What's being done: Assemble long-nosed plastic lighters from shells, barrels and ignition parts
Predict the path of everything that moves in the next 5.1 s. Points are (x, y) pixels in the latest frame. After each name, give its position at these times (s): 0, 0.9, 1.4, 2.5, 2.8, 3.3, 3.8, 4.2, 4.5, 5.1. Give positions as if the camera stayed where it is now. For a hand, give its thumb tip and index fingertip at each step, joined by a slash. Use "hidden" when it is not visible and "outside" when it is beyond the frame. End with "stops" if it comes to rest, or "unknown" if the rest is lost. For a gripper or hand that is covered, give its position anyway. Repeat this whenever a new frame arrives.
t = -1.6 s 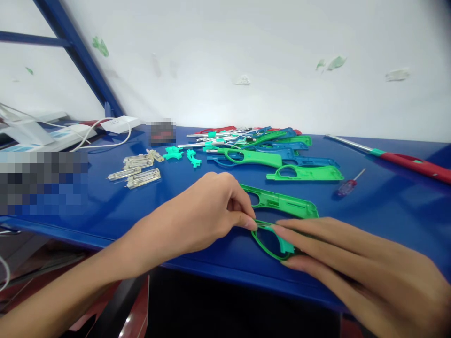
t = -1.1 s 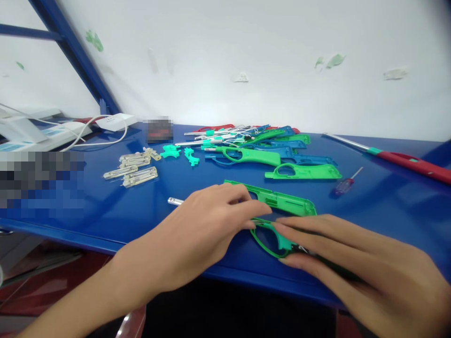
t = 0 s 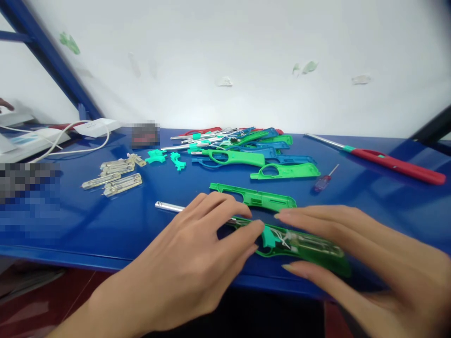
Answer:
open green lighter assembly with metal barrel: (273, 238) (277, 240) (279, 242) (281, 241) (281, 243) (283, 242) (295, 243) (295, 240) (298, 240) (309, 242)
left hand: (247, 237)/(258, 240) (253, 261)/(270, 251) (262, 264)/(275, 258) (269, 264)/(274, 259) (281, 272)/(272, 253) (243, 251)/(268, 252) (270, 242)/(255, 261) (282, 231)/(264, 251) (287, 232)/(260, 252) (293, 229)/(279, 241)
right hand: (293, 260)/(279, 226) (315, 260)/(296, 242) (308, 254)/(292, 245) (304, 252)/(292, 242) (311, 240)/(293, 226) (300, 240)/(284, 202) (331, 261)/(321, 235) (324, 262)/(349, 259) (335, 241)/(331, 246) (344, 244)/(318, 246)

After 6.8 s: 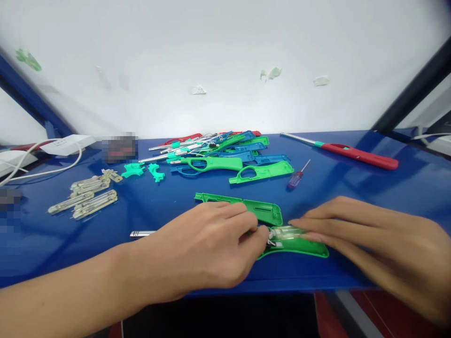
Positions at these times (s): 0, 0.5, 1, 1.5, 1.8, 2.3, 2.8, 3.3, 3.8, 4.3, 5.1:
left hand: (255, 227)/(256, 238) (257, 230)/(255, 240) (254, 229)/(253, 241) (251, 229)/(249, 242) (255, 229)/(254, 241) (259, 228)/(250, 244) (256, 229)/(246, 246) (254, 231)/(244, 248) (243, 222)/(245, 244) (233, 223)/(241, 246) (233, 217)/(237, 245)
right hand: (322, 239)/(293, 239) (322, 240)/(292, 236) (317, 242)/(289, 233) (316, 248)/(284, 239) (313, 246)/(283, 240) (316, 241)/(281, 235) (322, 238)/(291, 236) (298, 239)/(290, 238) (300, 250)/(292, 235) (310, 259)/(289, 234) (297, 251)/(290, 233)

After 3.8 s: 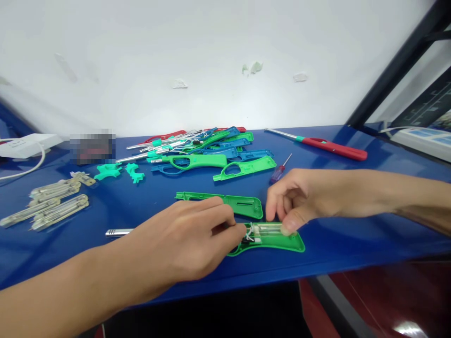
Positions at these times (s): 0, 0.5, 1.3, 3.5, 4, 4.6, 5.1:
open green lighter assembly with metal barrel: (252, 237) (250, 237) (249, 237) (253, 240) (266, 241) stops
left hand: (223, 220)/(227, 241) (214, 222)/(223, 244) (213, 216)/(219, 243) unknown
right hand: (280, 243)/(274, 228) (289, 251)/(270, 228) (276, 244)/(272, 227) (273, 246)/(277, 230) (256, 204)/(276, 210) (239, 203)/(244, 200) (237, 207)/(251, 202)

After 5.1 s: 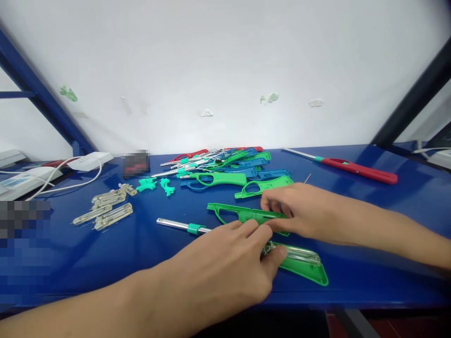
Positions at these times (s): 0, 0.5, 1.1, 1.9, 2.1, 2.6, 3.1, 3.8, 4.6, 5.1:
open green lighter assembly with metal barrel: (288, 258) (287, 260) (279, 259) (268, 255) (267, 254) (269, 254) (268, 253) (265, 254) (280, 265) (279, 266)
left hand: (262, 258)/(276, 250) (218, 260)/(281, 255) (270, 257)/(281, 244) (265, 276)/(312, 252) (252, 275)/(311, 267) (244, 261)/(320, 244) (247, 268)/(318, 245) (248, 261)/(301, 255) (270, 257)/(291, 248) (277, 261)/(289, 239)
right hand: (259, 224)/(272, 220) (318, 273)/(292, 247) (336, 291)/(301, 259) (320, 292)/(310, 260) (317, 278)/(311, 259) (333, 284)/(324, 277) (317, 284)/(317, 256) (316, 280)/(317, 262) (317, 300)/(312, 266) (313, 292)/(310, 271)

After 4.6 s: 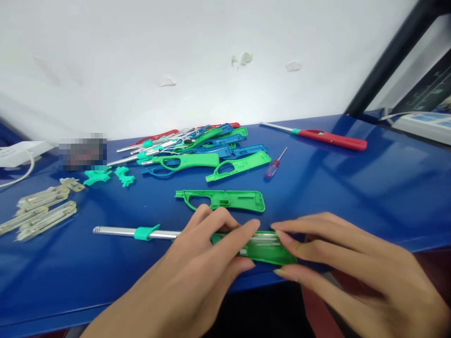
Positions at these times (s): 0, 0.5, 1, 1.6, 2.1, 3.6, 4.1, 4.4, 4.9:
open green lighter assembly with metal barrel: (249, 248) (248, 249) (247, 249) (250, 249) (210, 255) (209, 257) (210, 258) (209, 254) (214, 255)
left hand: (237, 243)/(260, 229) (243, 248)/(258, 220) (245, 250)/(255, 225) (251, 264)/(253, 230) (135, 244)/(154, 228) (134, 258)/(183, 250) (139, 268)/(185, 253) (156, 255)/(184, 251) (171, 248)/(188, 241)
right hand: (285, 276)/(282, 244) (282, 269)/(279, 250) (284, 262)/(280, 238) (283, 262)/(282, 237) (277, 206)/(256, 191) unknown

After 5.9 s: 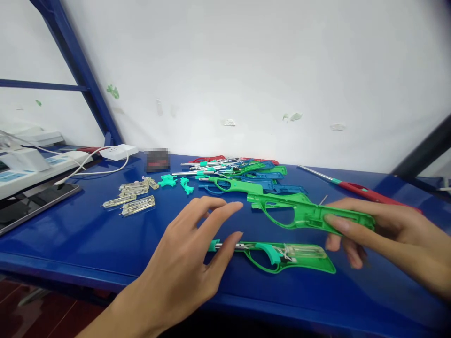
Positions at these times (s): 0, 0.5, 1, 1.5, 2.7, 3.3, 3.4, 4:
green lighter shell half: (310, 214) (291, 227) (275, 219) stops
light green lighter shell half: (289, 197) (289, 197) (279, 201) (298, 232) (307, 242) (319, 238) (319, 239) (331, 256)
left hand: (230, 226)/(243, 208) (215, 222)/(236, 211) (216, 223)/(236, 223) (242, 233)/(260, 213) (262, 253)/(266, 250) (260, 254)/(266, 251) (260, 255)/(265, 255) (261, 256)/(266, 261)
right hand: (327, 226)/(323, 236) (310, 218)/(299, 210) (285, 211)/(281, 199) (326, 241)/(292, 215) (308, 246)/(288, 231) (321, 246)/(299, 229) (319, 248)/(299, 231) (336, 268)/(311, 244)

